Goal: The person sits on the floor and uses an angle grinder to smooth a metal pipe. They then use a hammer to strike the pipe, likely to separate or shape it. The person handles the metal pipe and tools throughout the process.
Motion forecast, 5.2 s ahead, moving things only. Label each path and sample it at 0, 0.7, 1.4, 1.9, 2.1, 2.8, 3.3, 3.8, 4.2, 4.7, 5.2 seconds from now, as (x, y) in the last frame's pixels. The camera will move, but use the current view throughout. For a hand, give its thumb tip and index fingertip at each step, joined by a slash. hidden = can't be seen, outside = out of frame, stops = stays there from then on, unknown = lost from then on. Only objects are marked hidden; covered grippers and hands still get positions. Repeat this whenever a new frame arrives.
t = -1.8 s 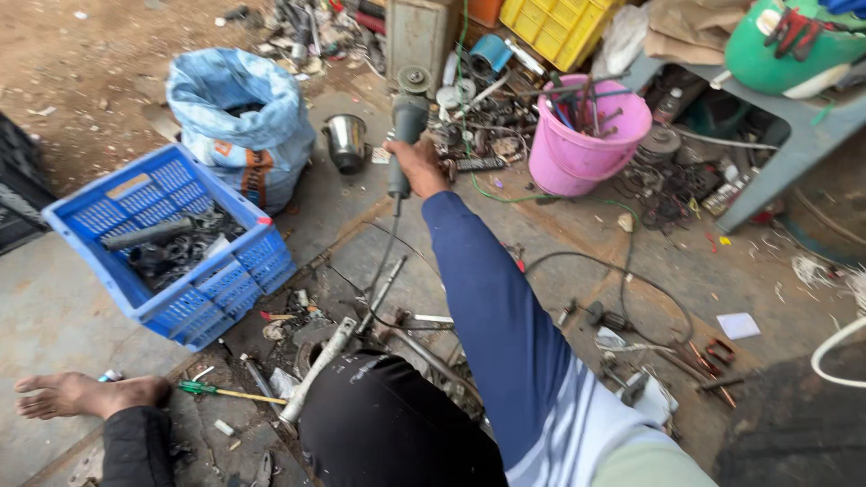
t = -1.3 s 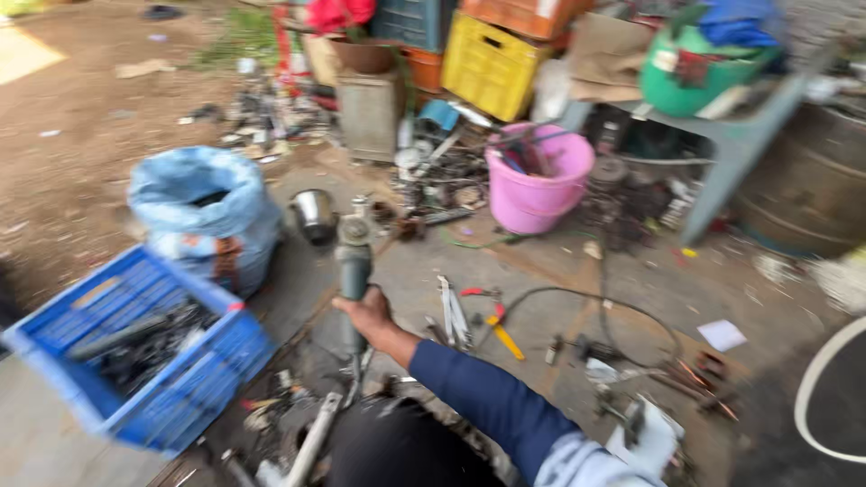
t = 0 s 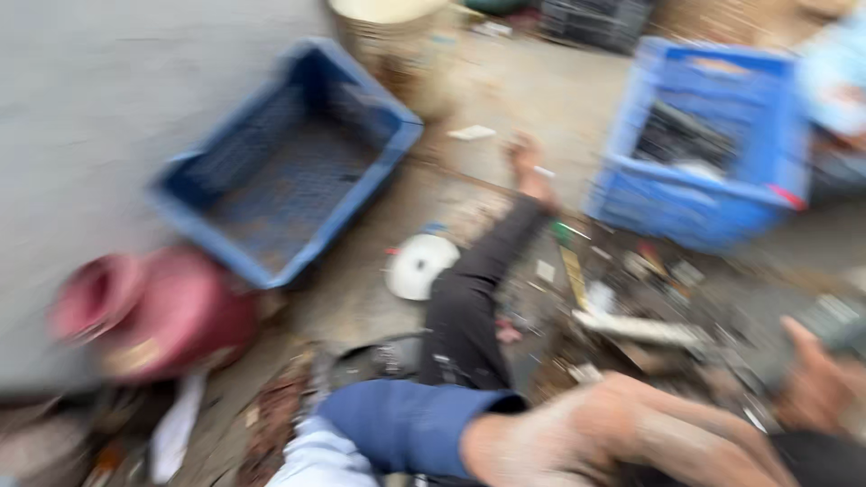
grey-green angle grinder: (812, 341) outside (808, 330) (799, 335) (799, 332) (794, 328) (801, 333) (790, 326) (771, 344) (712, 377) (706, 393)
left hand: (672, 459)/(674, 448) (777, 372)/(778, 337) (559, 129)/(524, 127) (536, 129)/(513, 136) (539, 128)/(516, 136) unknown
right hand: (802, 301)/(821, 306) (819, 327)/(842, 324) (756, 334)/(786, 330) (753, 334)/(784, 333) (754, 335)/(787, 334) (754, 336)/(785, 336) (753, 332)/(782, 329) (756, 332)/(783, 332) (730, 345)/(755, 342) (691, 380)/(727, 380) (685, 402)/(717, 399)

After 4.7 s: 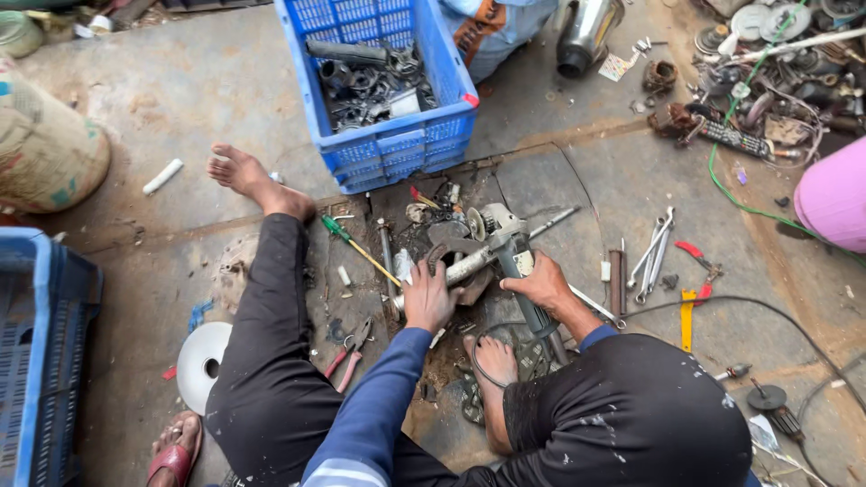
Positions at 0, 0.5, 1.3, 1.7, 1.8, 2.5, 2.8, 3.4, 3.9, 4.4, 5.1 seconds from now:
grey-green angle grinder: (516, 265) (521, 278) stops
left hand: (459, 286)/(440, 255) (454, 283)/(441, 257) (456, 277)/(441, 257) (456, 279)/(441, 259) (455, 280)/(441, 259) (455, 279)/(442, 259) (456, 275)/(439, 252) (449, 237)/(429, 222) (450, 272)/(436, 266) (451, 288)/(438, 266) (443, 290)/(439, 267)
right hand: (504, 281)/(526, 257) (512, 298)/(531, 274) stops

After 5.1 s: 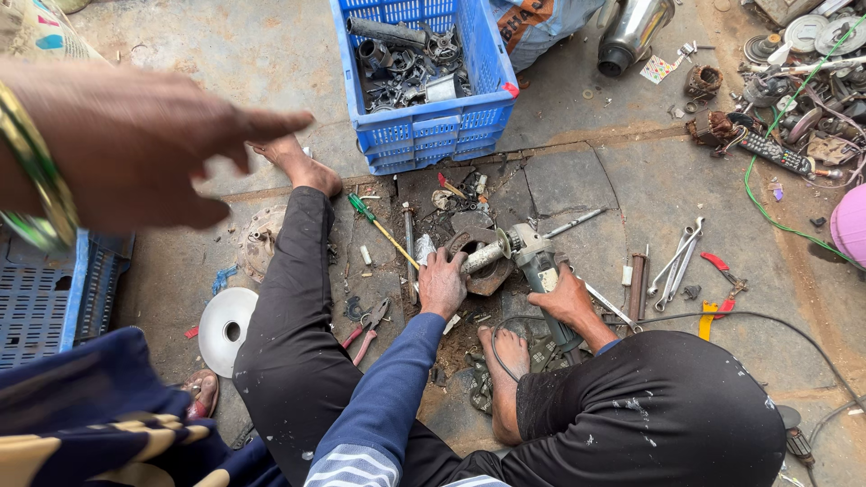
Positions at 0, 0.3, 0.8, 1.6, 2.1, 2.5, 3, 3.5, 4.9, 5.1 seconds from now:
grey-green angle grinder: (540, 277) (541, 278) (573, 266) (625, 249) (664, 236) (565, 288) (549, 260) (555, 267) (575, 273) (575, 278)
whitish metal pipe: (474, 261) (475, 261) (484, 257) (484, 254) (479, 252) (485, 248) (474, 258) (474, 258) (474, 258) (479, 253)
left hand: (466, 279)/(464, 256) (467, 278)/(464, 258) (467, 280)/(464, 260) (464, 278)/(457, 257) (457, 281)/(454, 256) (477, 281)/(456, 252) (564, 334)/(556, 320) (566, 342)/(558, 323) (539, 332)/(515, 307) (493, 291)/(462, 269)
right hand: (533, 299)/(556, 277) (535, 299)/(557, 277) (568, 291)/(588, 266) outside (642, 258)/(662, 237) (552, 288)/(560, 281) (565, 252)/(537, 254) (582, 252)/(541, 255) (553, 282)/(563, 273) (559, 282)/(576, 265)

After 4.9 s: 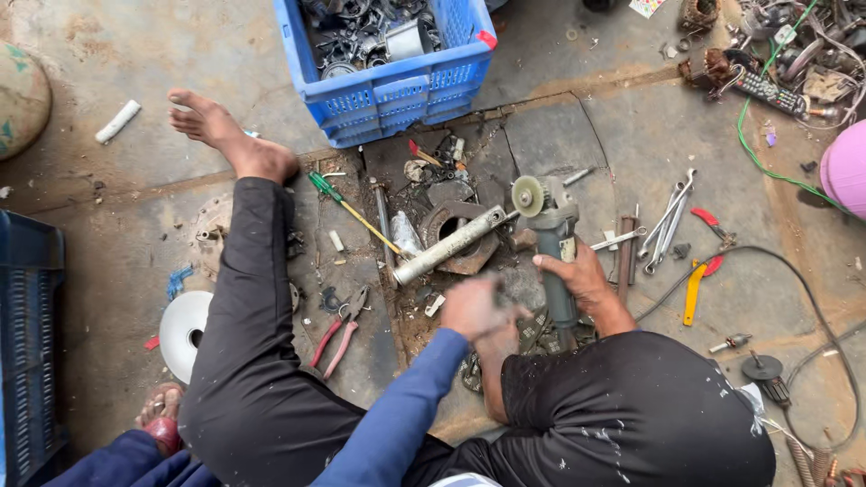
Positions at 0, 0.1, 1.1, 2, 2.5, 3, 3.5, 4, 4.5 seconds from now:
grey-green angle grinder: (555, 246) (555, 250) (541, 243) stops
left hand: (518, 312)/(492, 283) (468, 270)/(433, 247) (440, 255)/(428, 227) (444, 258)/(433, 230) stops
right hand: (533, 259)/(542, 244) (539, 258)/(555, 234) (525, 260)/(551, 225) (526, 233)/(549, 216) (528, 235)/(551, 217) (525, 235)/(549, 219) stops

